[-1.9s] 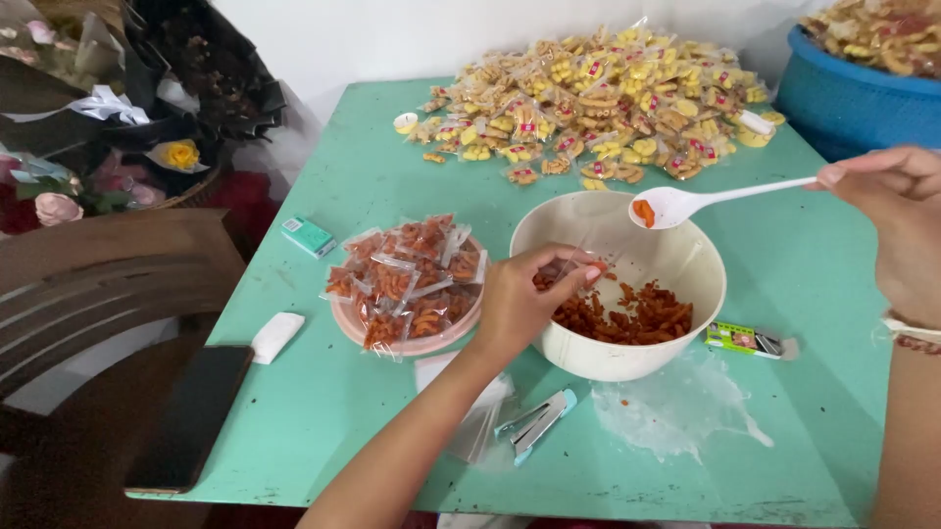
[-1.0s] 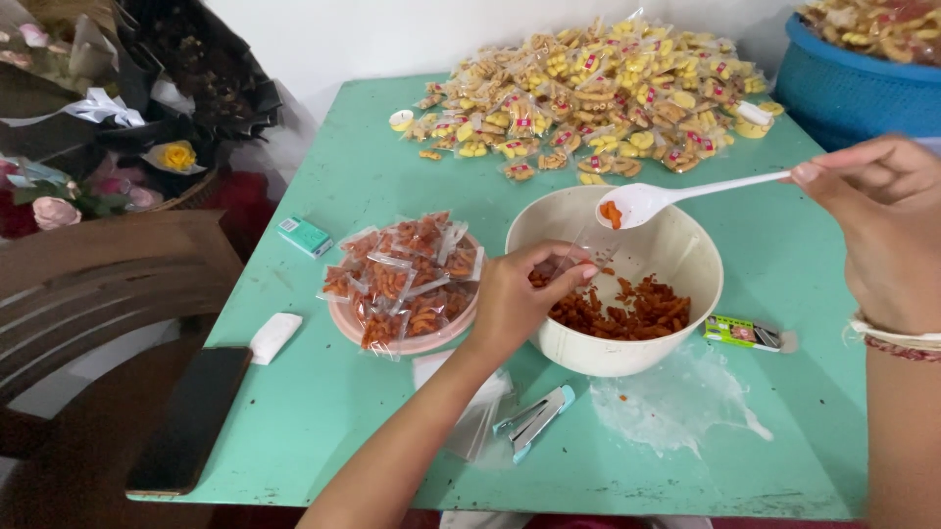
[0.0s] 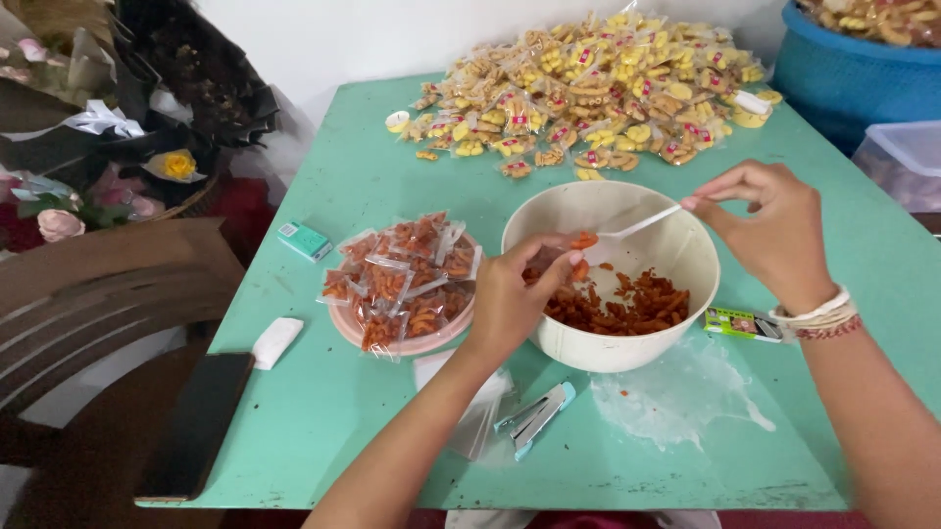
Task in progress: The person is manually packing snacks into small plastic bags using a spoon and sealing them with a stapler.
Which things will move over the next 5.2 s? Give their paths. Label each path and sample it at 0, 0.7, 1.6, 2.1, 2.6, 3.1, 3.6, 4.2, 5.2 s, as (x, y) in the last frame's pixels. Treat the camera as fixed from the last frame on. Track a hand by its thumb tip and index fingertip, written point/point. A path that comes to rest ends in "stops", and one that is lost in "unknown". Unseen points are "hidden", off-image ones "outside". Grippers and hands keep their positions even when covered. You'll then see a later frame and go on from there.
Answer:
white plastic spoon: (634, 229) (620, 242) (628, 224) (629, 216) (670, 162) (660, 176) (666, 166) (652, 235) (625, 271)
small clear plastic bag of red snacks: (570, 259) (567, 252) (560, 245) stops
left hand: (574, 257)/(570, 243) (562, 248)/(572, 236) (558, 242)/(566, 249) (559, 241)/(568, 244) (574, 255)/(565, 245) stops
right hand: (683, 198)/(700, 200) (642, 234)/(651, 240) (685, 201)/(704, 205) (704, 189)/(715, 191) (775, 149)/(797, 158) (773, 161)/(797, 167) (775, 153)/(805, 162) (702, 210)/(714, 213) (673, 240)/(683, 244)

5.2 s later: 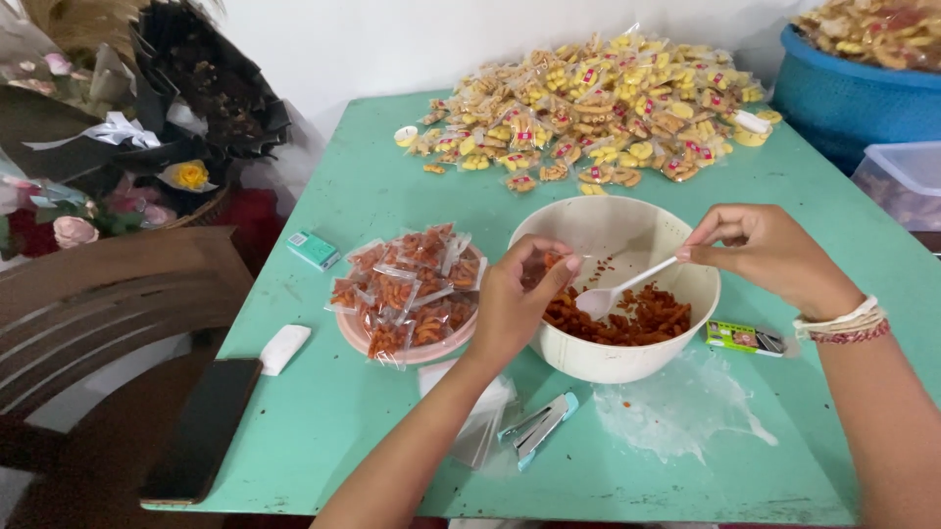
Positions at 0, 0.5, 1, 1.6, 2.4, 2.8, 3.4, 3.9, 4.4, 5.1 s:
white plastic spoon: (628, 284) (634, 283) (636, 269) (676, 183) (662, 205) (667, 206) (664, 232) (664, 265) (643, 277) (658, 232)
left hand: (576, 261)/(570, 258) (577, 260)/(570, 258) (575, 261)/(570, 257) (579, 267)/(572, 257) (579, 267)/(572, 257) (578, 268)/(571, 255) (578, 264)/(571, 256) (579, 266)/(570, 255) (579, 264)/(572, 254) (562, 274)/(570, 245)
right hand: (675, 254)/(686, 259) (689, 242)/(696, 248) (698, 231)/(707, 235) (774, 170)/(786, 172) (768, 190)/(790, 189) (773, 185)/(803, 192) (725, 196)/(723, 193) (711, 216)/(708, 219) (692, 221)/(689, 227) (731, 192)/(730, 190)

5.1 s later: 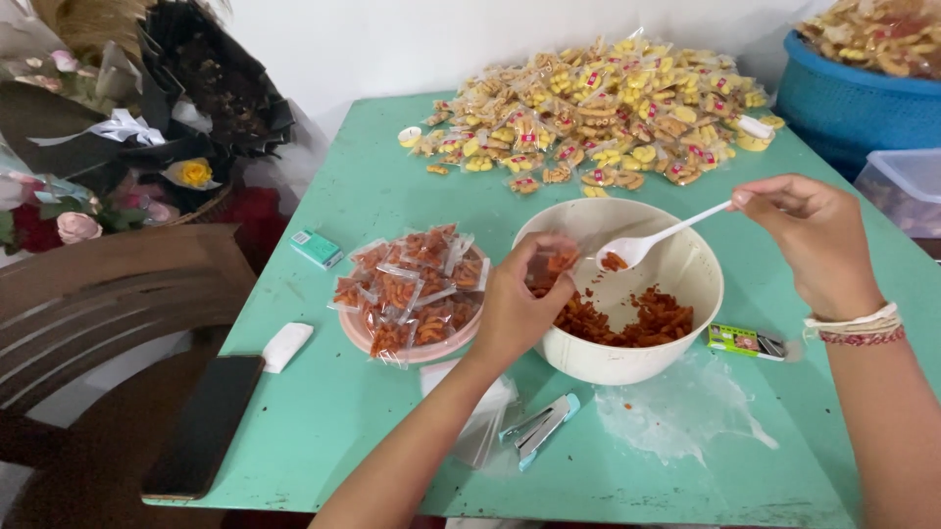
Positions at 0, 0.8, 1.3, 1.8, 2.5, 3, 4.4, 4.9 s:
white plastic spoon: (662, 235) (672, 184) (661, 189) (667, 184) (647, 283) (655, 293) hidden hidden
small clear plastic bag of red snacks: (556, 260) (567, 253) (569, 252) (569, 245) (558, 247) (626, 262) (618, 312) (619, 307)
left hand: (566, 276)/(574, 247) (583, 273)/(561, 214) (582, 272)/(561, 212) (579, 270)/(553, 213) (575, 267)/(564, 236) (650, 286)/(631, 229) (620, 297)/(621, 281) (609, 280)/(612, 273)
right hand: (736, 196)/(734, 194) (777, 182)/(788, 181) (759, 195)/(770, 190) (765, 189)/(781, 185) (701, 254)/(696, 262) (641, 255)/(638, 244) (630, 289)/(627, 283) (640, 280)/(643, 267)

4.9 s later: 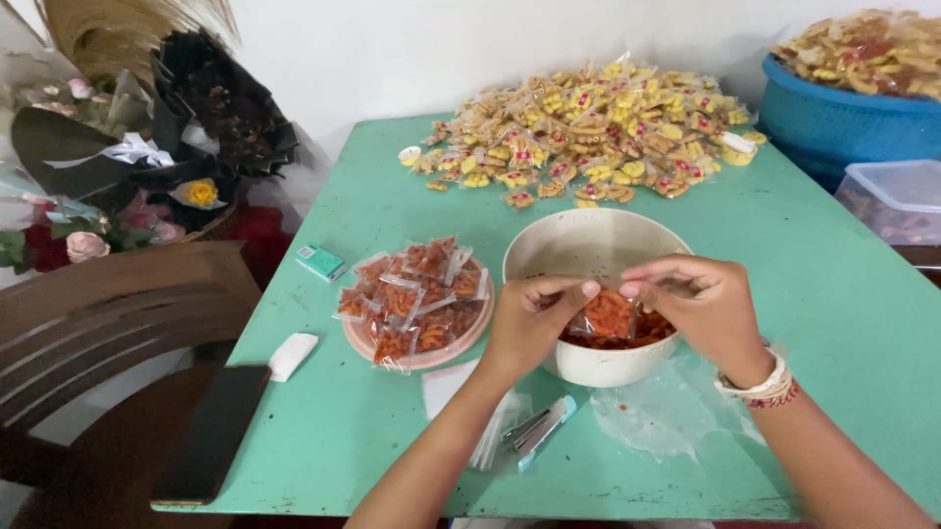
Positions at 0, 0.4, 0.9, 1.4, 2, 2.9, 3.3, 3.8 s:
small clear plastic bag of red snacks: (607, 312) (609, 311) (615, 313) (609, 312) (614, 324) (623, 328) (602, 315) (588, 292)
left hand: (596, 285)/(600, 279) (591, 283)/(598, 259) (600, 295)/(608, 281) (591, 286)/(596, 268) (585, 298)/(598, 286) (607, 304)/(606, 303) (596, 292)/(584, 256) (605, 302)/(578, 262)
right hand: (626, 286)/(629, 274) (634, 283)/(629, 267) (636, 291)/(626, 277) (631, 287)/(624, 273) (636, 295)/(624, 284) (646, 300)/(634, 298) (632, 303)/(631, 292) (632, 298)/(642, 292)

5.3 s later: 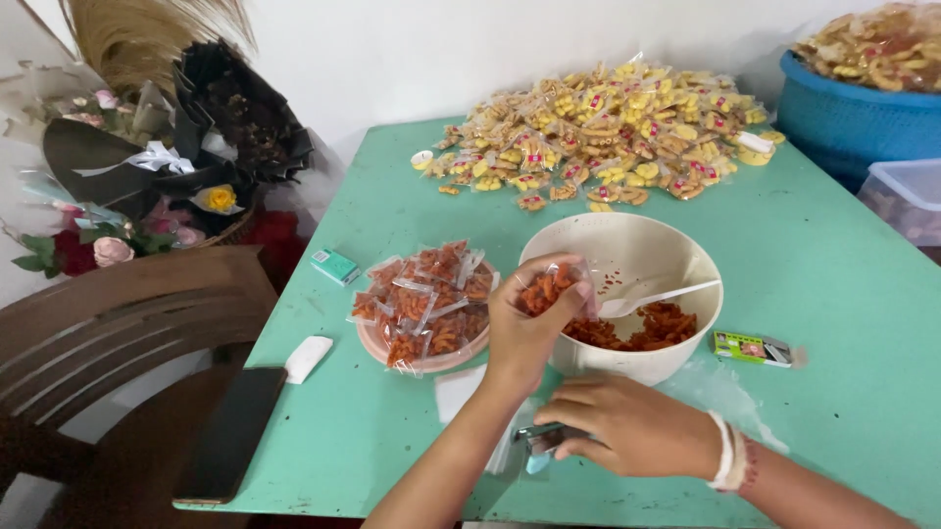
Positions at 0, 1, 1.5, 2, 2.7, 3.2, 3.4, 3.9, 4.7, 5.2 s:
small clear plastic bag of red snacks: (553, 289) (603, 311) (591, 307) (595, 310) (604, 313) (635, 283) (631, 279) (641, 288) (598, 255) (433, 241)
light blue stapler: (547, 441) (717, 295) (678, 289) (659, 320) (669, 324) (684, 293) (671, 311) (660, 320) (693, 283) (552, 459)
left hand: (583, 284)/(583, 264) (638, 328)/(618, 269) (621, 320)/(604, 268) (624, 325)/(608, 270) (629, 331)/(615, 270) (624, 315)/(609, 271) (619, 313)/(599, 271) (619, 313)/(604, 279) (594, 290)/(565, 254) (418, 259)/(406, 229)
right hand: (550, 457)/(541, 428) (654, 297)/(650, 306) (687, 290)/(655, 298) (630, 333)/(636, 317) (635, 327)/(647, 328) (669, 287)/(679, 311) (639, 319)/(623, 293) (626, 330)/(630, 316) (682, 283)/(679, 278) (533, 485)/(544, 438)

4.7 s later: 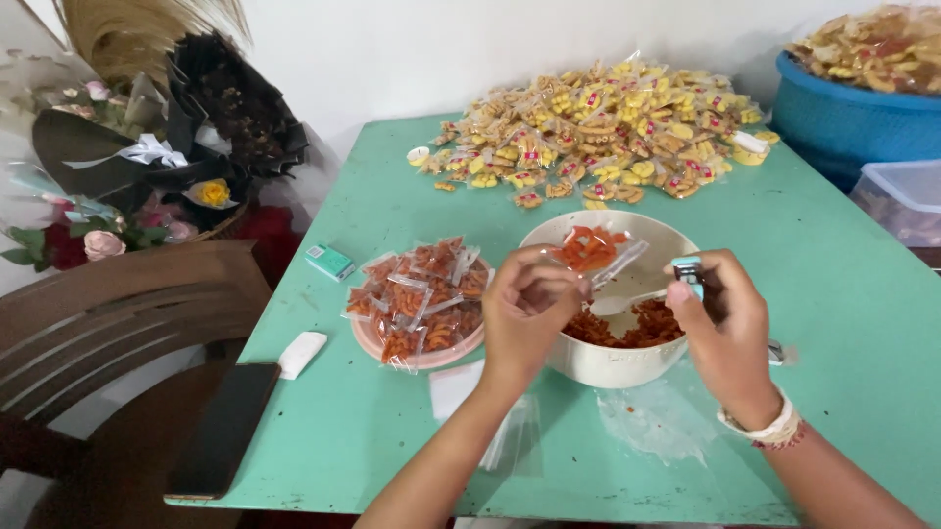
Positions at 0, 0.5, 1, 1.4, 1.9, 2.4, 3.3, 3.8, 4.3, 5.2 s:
small clear plastic bag of red snacks: (594, 251) (428, 237) (416, 265) (416, 268) stops
light blue stapler: (688, 279) (545, 454) (547, 436) stops
small empty clear plastic bag: hidden hidden hidden hidden (470, 417) (470, 417) (475, 413) (474, 395) (569, 349) (607, 236)
left hand: (590, 286)/(561, 250) (413, 254)/(401, 224) (366, 293)/(387, 267) (370, 290)/(385, 266) (391, 275)/(393, 261) (397, 273)/(399, 262) (407, 267)/(402, 262) (452, 235)/(444, 285) (562, 363)/(570, 370) (599, 218)/(602, 221)
right hand: (677, 280)/(674, 274) (527, 481)/(539, 434) (532, 465)/(530, 413) (525, 469)/(521, 413) (505, 456)/(485, 406) (504, 449)/(488, 401) (508, 446)/(495, 396) (520, 442)/(498, 398) (623, 426)/(593, 365) (649, 268)/(631, 267)

